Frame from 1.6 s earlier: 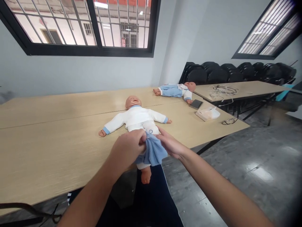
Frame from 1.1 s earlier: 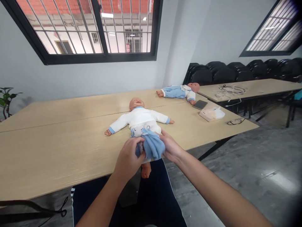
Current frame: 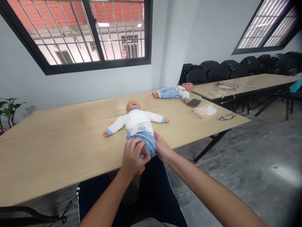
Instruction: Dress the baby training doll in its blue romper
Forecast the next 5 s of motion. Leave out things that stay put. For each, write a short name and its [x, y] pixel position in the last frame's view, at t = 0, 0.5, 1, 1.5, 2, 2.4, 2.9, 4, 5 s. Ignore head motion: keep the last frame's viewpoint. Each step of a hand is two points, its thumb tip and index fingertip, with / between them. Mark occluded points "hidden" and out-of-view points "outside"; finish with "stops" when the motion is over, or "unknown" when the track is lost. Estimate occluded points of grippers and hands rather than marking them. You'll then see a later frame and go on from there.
blue romper: [146, 142] [145, 143] [145, 133] [147, 134] [149, 134] [149, 134] [150, 135] [152, 135] [146, 130]
left hand: [143, 151]/[145, 143] [137, 147]/[135, 141] [137, 146]/[134, 140] [153, 152]/[154, 146] [161, 155]/[166, 145] [161, 147]/[164, 143] [139, 138]/[137, 136] [142, 141]/[142, 138] [136, 137]/[136, 132]
right hand: [144, 139]/[146, 130] [152, 139]/[148, 134] [157, 115]/[156, 113] [157, 122]/[156, 116] [165, 130]/[165, 124] [165, 144]/[169, 137] [170, 138]/[167, 135] [168, 143]/[168, 140] [179, 140]/[180, 142]

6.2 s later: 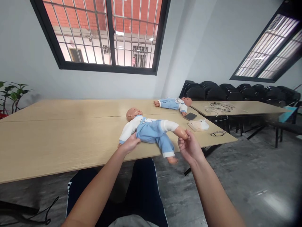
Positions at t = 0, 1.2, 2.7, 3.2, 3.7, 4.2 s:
baby training doll in white top: [143, 127] [140, 130] [129, 124] [131, 126] stops
blue romper: [151, 132] [145, 139] [126, 132] [127, 135] [131, 130] [131, 131]
left hand: [141, 140]/[145, 132] [134, 140]/[136, 142] [120, 159]/[119, 153] [109, 162]/[107, 156] [106, 134]/[110, 134] [105, 132]/[108, 132]
right hand: [185, 130]/[185, 132] [130, 176]/[135, 170] [134, 135]/[135, 136] [144, 123]/[145, 128] [138, 140]/[138, 138] [141, 134]/[140, 132]

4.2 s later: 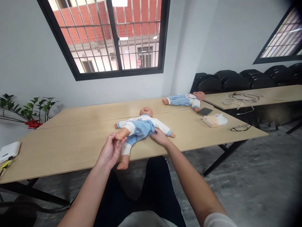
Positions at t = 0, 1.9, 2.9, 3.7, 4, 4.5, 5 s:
baby training doll in white top: [142, 126] [146, 127] [147, 131] [147, 130] [152, 126] [151, 125] [148, 128]
blue romper: [140, 131] hidden [146, 140] [148, 134] [154, 130] [153, 127] [152, 132]
left hand: [116, 133]/[118, 133] [135, 140]/[134, 141] [131, 160]/[143, 166] [147, 147]/[154, 147] [157, 136]/[164, 135] [152, 133]/[160, 132] [145, 142]/[149, 141]

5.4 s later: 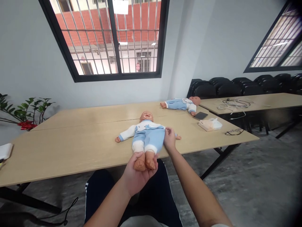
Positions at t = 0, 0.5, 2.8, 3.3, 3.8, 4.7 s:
baby training doll in white top: [149, 131] [148, 133] [150, 128] [148, 125] [146, 126] [146, 128]
left hand: [144, 151]/[152, 150] [144, 162]/[152, 162] [147, 146]/[149, 151] [147, 148]/[154, 147] [151, 150]/[154, 149] [136, 128]/[134, 128]

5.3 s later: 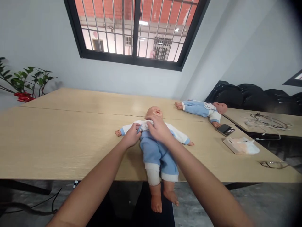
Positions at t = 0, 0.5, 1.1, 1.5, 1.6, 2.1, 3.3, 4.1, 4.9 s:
left hand: [141, 131]/[141, 125] [143, 125]/[144, 121] [143, 130]/[141, 129] [142, 133]/[141, 132] [141, 133]/[141, 132] [139, 126]/[140, 124] [139, 126]/[139, 126] [145, 126]/[143, 127] [142, 132]/[143, 125]
right hand: [148, 122]/[145, 119] [153, 121]/[152, 121] [144, 118]/[144, 118] [132, 129]/[129, 128] [132, 129]/[130, 127] [139, 114]/[137, 102] unknown

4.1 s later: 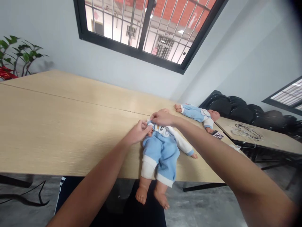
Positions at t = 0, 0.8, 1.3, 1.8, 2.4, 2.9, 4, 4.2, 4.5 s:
left hand: [151, 126]/[148, 126] [148, 131]/[149, 123] [136, 117]/[138, 116] [134, 117]/[135, 118] [133, 119]/[134, 120] [131, 119]/[129, 122] [171, 135]/[171, 131] [175, 131]/[173, 131] [177, 131]/[180, 129]
right hand: [151, 123]/[151, 123] [146, 116]/[150, 116] [165, 116]/[166, 116] [154, 133]/[154, 132] [146, 184]/[149, 185] [181, 142]/[182, 138] [192, 128]/[199, 124] unknown

